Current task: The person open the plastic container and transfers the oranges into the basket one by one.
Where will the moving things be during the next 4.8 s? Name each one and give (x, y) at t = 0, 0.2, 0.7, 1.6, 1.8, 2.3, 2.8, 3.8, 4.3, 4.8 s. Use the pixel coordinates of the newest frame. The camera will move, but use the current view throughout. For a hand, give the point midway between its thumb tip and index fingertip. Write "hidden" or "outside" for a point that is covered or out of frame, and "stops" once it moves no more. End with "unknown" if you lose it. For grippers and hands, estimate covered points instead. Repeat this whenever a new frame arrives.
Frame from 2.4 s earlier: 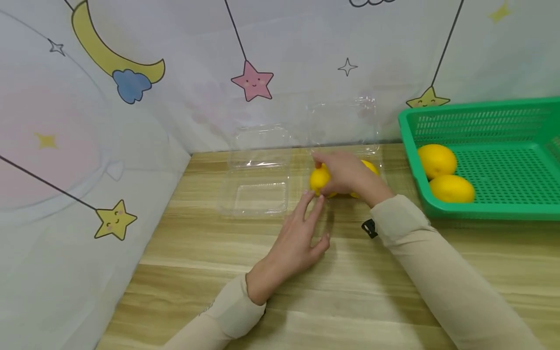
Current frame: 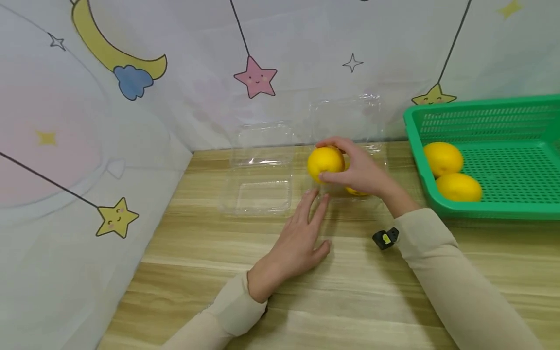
yellow-orange fruit: (326, 164) (327, 168) (342, 171) (430, 155) (454, 157) (508, 163) (510, 172) (501, 192) stops
right hand: (313, 162) (315, 165) (327, 169) (412, 159) (436, 158) (489, 157) (488, 165) (476, 176) (473, 176) (472, 173)

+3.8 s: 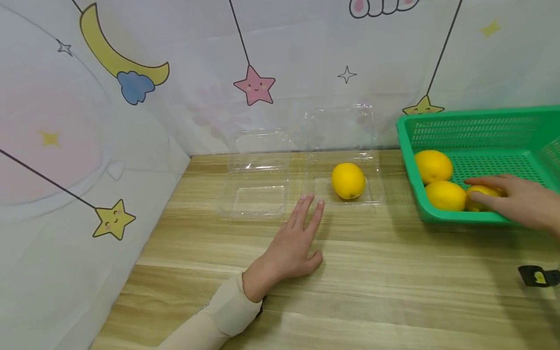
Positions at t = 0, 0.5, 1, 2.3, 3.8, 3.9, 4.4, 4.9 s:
right hand: (463, 183) (460, 183) (459, 180) (458, 183) (459, 180) (462, 178) (416, 165) (341, 169)

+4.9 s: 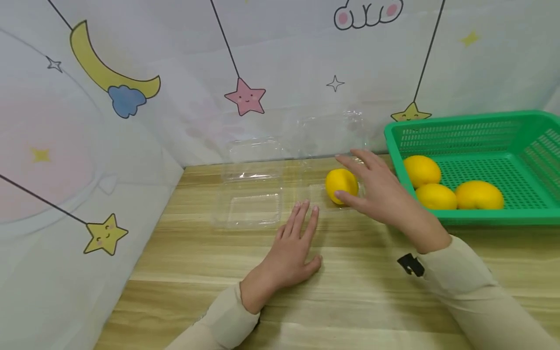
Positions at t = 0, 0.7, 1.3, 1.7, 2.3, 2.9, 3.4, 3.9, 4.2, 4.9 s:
right hand: (332, 175) (319, 184) (319, 184) (319, 185) (320, 184) (320, 183) (318, 186) stops

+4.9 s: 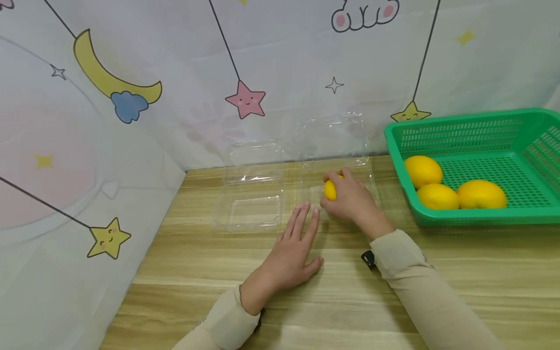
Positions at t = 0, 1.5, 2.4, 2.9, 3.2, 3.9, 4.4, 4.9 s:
yellow-orange fruit: (338, 188) (336, 188) (335, 185) (340, 169) (360, 158) (428, 152) (455, 147) (465, 152)
right hand: (319, 189) (317, 192) (316, 188) (321, 172) (338, 161) (404, 146) (440, 138) (458, 141)

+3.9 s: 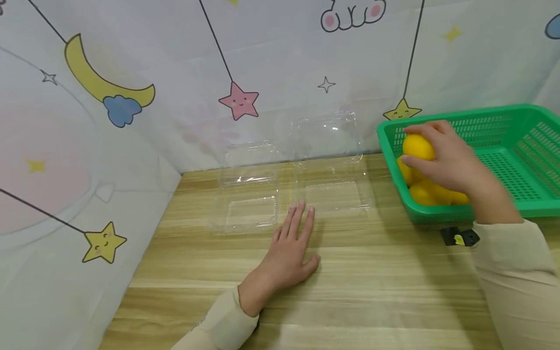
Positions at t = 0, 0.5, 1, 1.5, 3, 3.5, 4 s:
yellow-orange fruit: (419, 150) (446, 144) (456, 149) (454, 151) hidden hidden hidden
right hand: (396, 144) (431, 135) (449, 138) (448, 136) unknown

